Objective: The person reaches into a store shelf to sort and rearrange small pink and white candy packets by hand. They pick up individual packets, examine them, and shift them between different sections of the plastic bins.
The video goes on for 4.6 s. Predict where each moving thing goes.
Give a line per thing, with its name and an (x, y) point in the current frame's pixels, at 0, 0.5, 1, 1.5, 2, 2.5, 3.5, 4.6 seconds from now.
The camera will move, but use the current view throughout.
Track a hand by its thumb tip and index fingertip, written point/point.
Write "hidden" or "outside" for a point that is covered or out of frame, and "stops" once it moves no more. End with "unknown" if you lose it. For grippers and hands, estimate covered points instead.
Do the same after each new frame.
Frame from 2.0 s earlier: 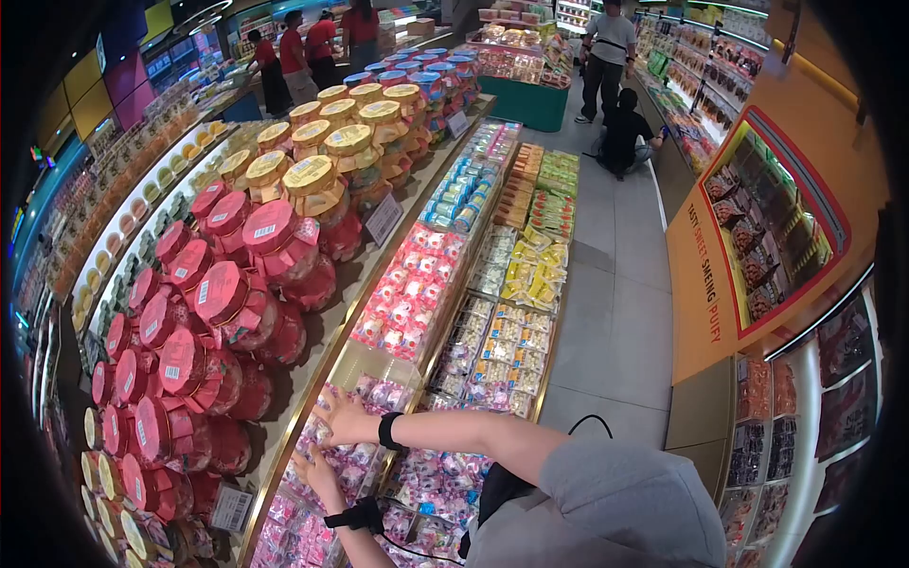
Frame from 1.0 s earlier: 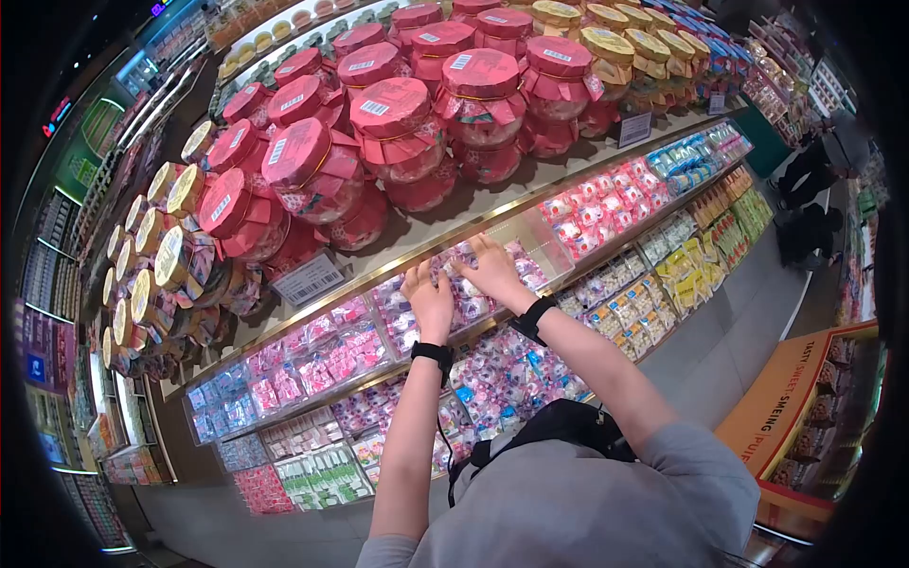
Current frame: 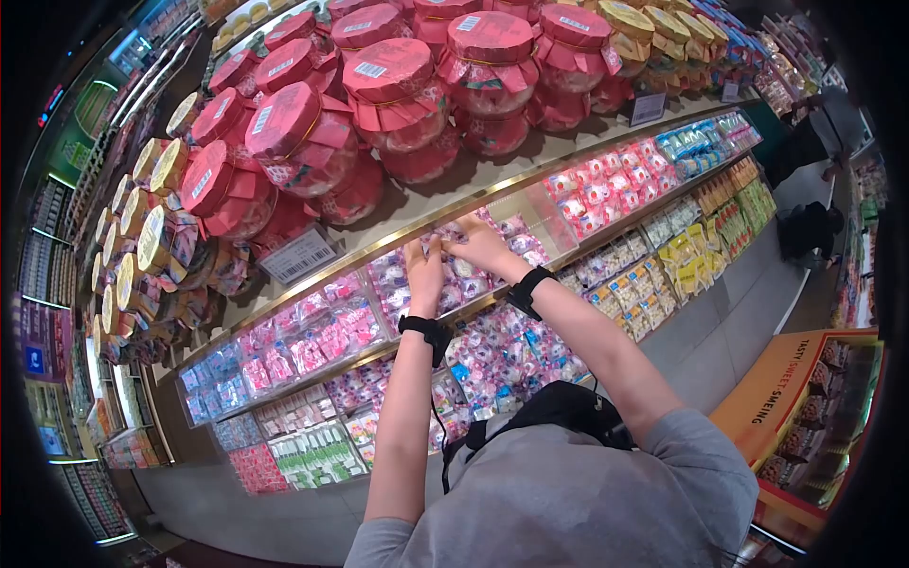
small bunch of pink and white candy packets: (436, 240) (432, 241) (443, 287) (439, 353) (440, 371) hidden hidden hidden
small bunch of pink and white candy packets: hidden hidden hidden hidden hidden (416, 267) (424, 246) (424, 247)
left hand: (437, 239)/(418, 227) (426, 242)/(421, 236) (446, 304)/(431, 283) (444, 364)/(431, 352) (437, 383)/(420, 367) (431, 287)/(404, 265) (422, 260)/(387, 240) (412, 240)/(413, 237)
right hand: (444, 244)/(448, 214) (437, 237)/(442, 230) (454, 304)/(455, 279) (449, 363)/(442, 349) (460, 386)/(444, 353) (455, 286)/(461, 239) (438, 242)/(465, 204) (422, 241)/(429, 227)

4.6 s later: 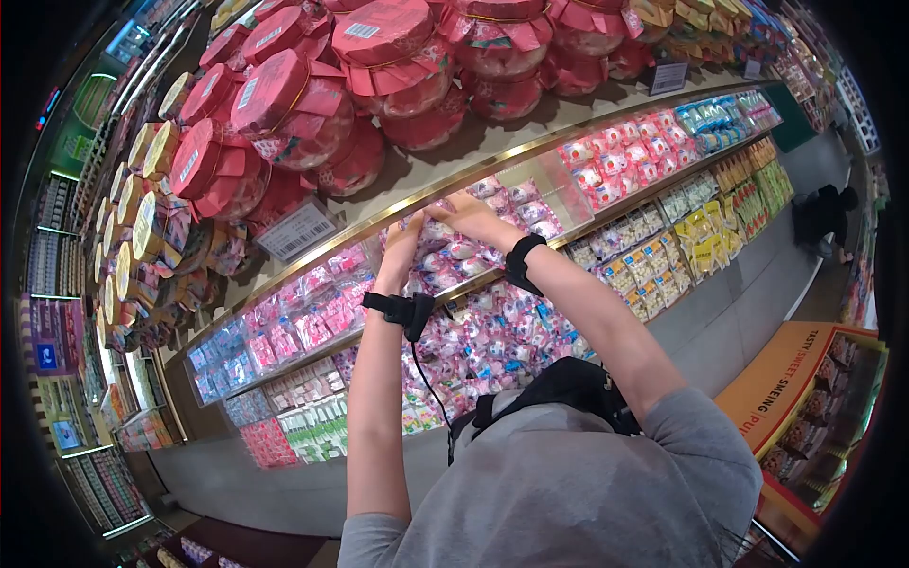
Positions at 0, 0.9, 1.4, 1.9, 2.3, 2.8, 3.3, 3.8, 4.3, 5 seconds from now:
small bunch of pink and white candy packets: (430, 217) (408, 237) (405, 325) (413, 362) (422, 350) hidden hidden hidden hidden hidden
left hand: (418, 210)/(419, 207) (413, 239)/(398, 227) (415, 335)/(399, 317) (412, 365)/(410, 359) (420, 361)/(401, 347) (426, 226)/(401, 211) (429, 225)/(402, 217) (431, 231)/(419, 225) (439, 292)/(429, 233) (437, 291)/(430, 234)
right hand: (428, 211)/(436, 195) (427, 231)/(431, 217) (431, 326)/(426, 301) (421, 365)/(420, 349) (451, 371)/(441, 360) (448, 239)/(465, 191) (439, 241)/(447, 202) (454, 257)/(458, 218) (478, 280)/(442, 225) (461, 285)/(439, 228)

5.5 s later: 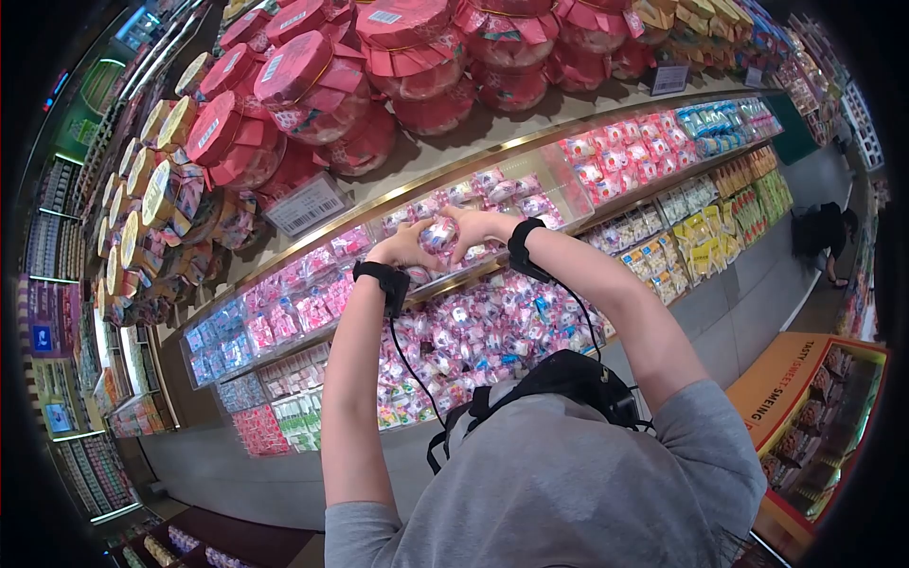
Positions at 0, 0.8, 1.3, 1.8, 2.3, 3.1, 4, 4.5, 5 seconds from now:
large bunch of pink and white candy packets: (439, 236) (433, 221) (444, 244) (499, 321) (493, 314) hidden hidden hidden hidden
pink and white candy packet: hidden hidden hidden hidden (444, 247) (448, 248) (492, 314) (495, 327) hidden
pink and white candy packet: hidden hidden hidden hidden hidden (471, 245) (500, 229) (533, 305) hidden
left hand: (438, 273)/(429, 221) (434, 250)/(426, 217) (448, 274)/(435, 226) (501, 352)/(491, 306) (499, 346)/(475, 306) (458, 250)/(435, 247) (491, 317)/(475, 319) (497, 334)/(484, 327) (430, 344)/(423, 328)
right hand: (458, 262)/(443, 211) (450, 251)/(430, 223) (468, 275)/(444, 242) (518, 344)/(487, 300) (513, 328)/(499, 281) (477, 267)/(479, 245) (505, 247)/(499, 232) (529, 320)/(533, 301) (507, 284)/(496, 270)

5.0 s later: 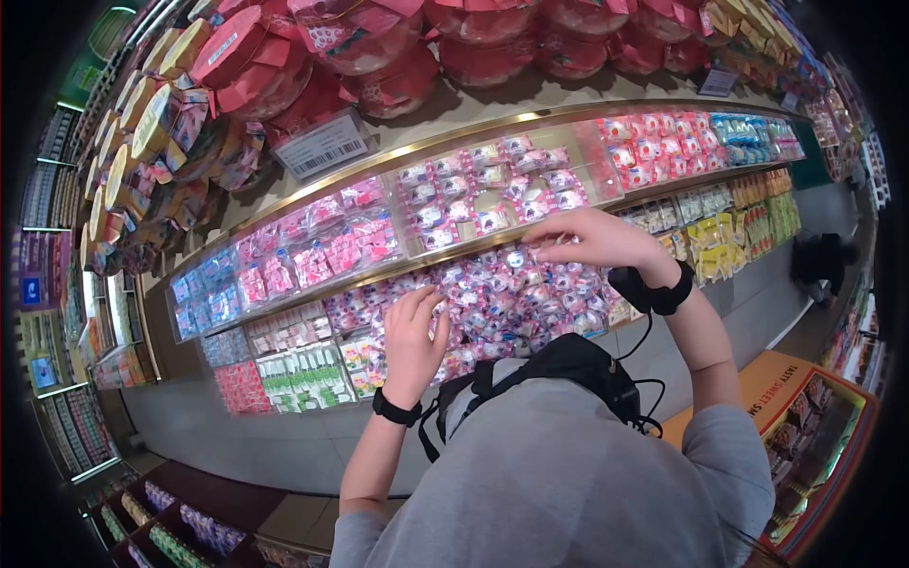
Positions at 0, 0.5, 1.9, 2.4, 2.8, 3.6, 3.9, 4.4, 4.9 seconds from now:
left hand: (444, 314)/(439, 296) (435, 226)/(437, 225) (432, 243)/(436, 246) (433, 237)/(434, 239) (436, 235)/(436, 232) (441, 242)/(436, 237) (427, 222)/(431, 211) (437, 234)/(442, 229) (433, 227)/(431, 228)
right hand: (543, 259)/(528, 242) (435, 210)/(426, 195) (451, 210)/(450, 208) (445, 214)/(443, 218) (436, 185)/(431, 178) (436, 199)/(428, 200) (455, 214)/(449, 215) (454, 209)/(457, 208) (430, 187)/(429, 184)

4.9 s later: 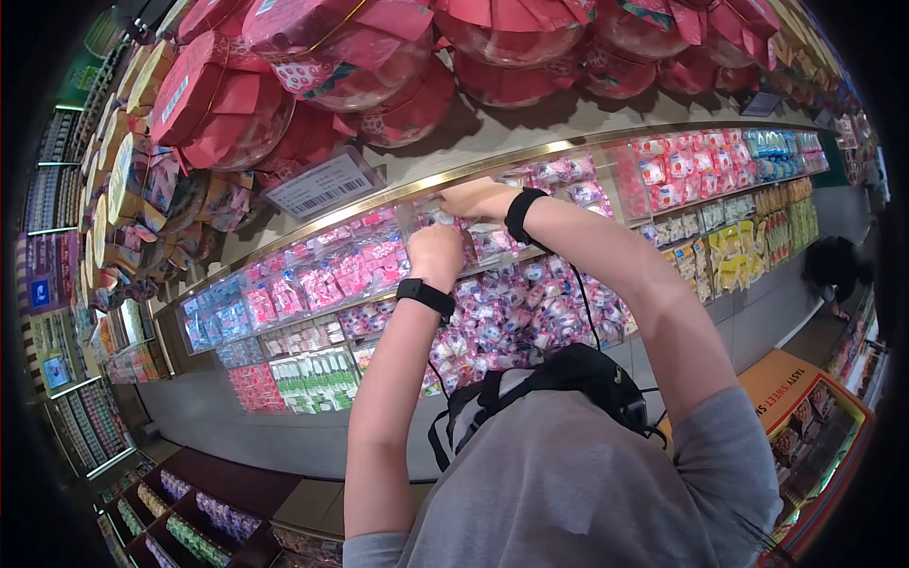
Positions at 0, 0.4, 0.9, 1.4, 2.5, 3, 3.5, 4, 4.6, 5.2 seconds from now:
pink and white candy packet: hidden hidden hidden hidden hidden (450, 295) (517, 266) (441, 205) (422, 197) (414, 207)
left hand: (448, 248)/(447, 248) (449, 245)/(445, 228) (456, 237)/(445, 222) (463, 249)/(445, 239) (430, 260)/(435, 253) (429, 257)/(435, 254) (456, 264)/(459, 263) (473, 264)/(458, 273) (479, 262)/(462, 275) (481, 264)/(465, 275)
right hand: (444, 202)/(443, 197) (449, 216)/(450, 212) (445, 205)/(445, 199) (438, 209)/(437, 204) (468, 295)/(466, 284) (461, 298)/(454, 289) (527, 281)/(523, 250) (454, 197)/(449, 190) (435, 185)/(423, 168) (430, 192)/(423, 176)

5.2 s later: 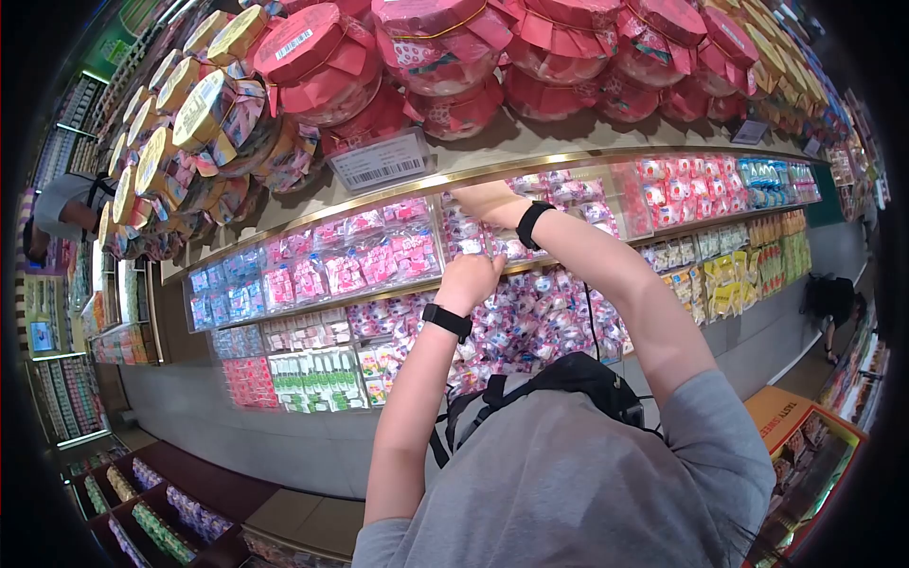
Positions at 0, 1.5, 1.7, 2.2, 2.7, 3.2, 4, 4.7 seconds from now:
left hand: (501, 262)/(484, 274) (450, 264)/(458, 255) (463, 268)/(469, 261) (454, 270)/(463, 258) (462, 274)/(470, 263) (472, 333)/(469, 326) (437, 349)/(439, 342) (525, 251)/(515, 244)
right hand: (459, 196)/(454, 181) (493, 262)/(498, 247) (487, 257)/(490, 244) (480, 257)/(487, 247) (501, 236)/(504, 227) (554, 249)/(552, 242) (517, 247)/(517, 239) (515, 242)/(508, 237)

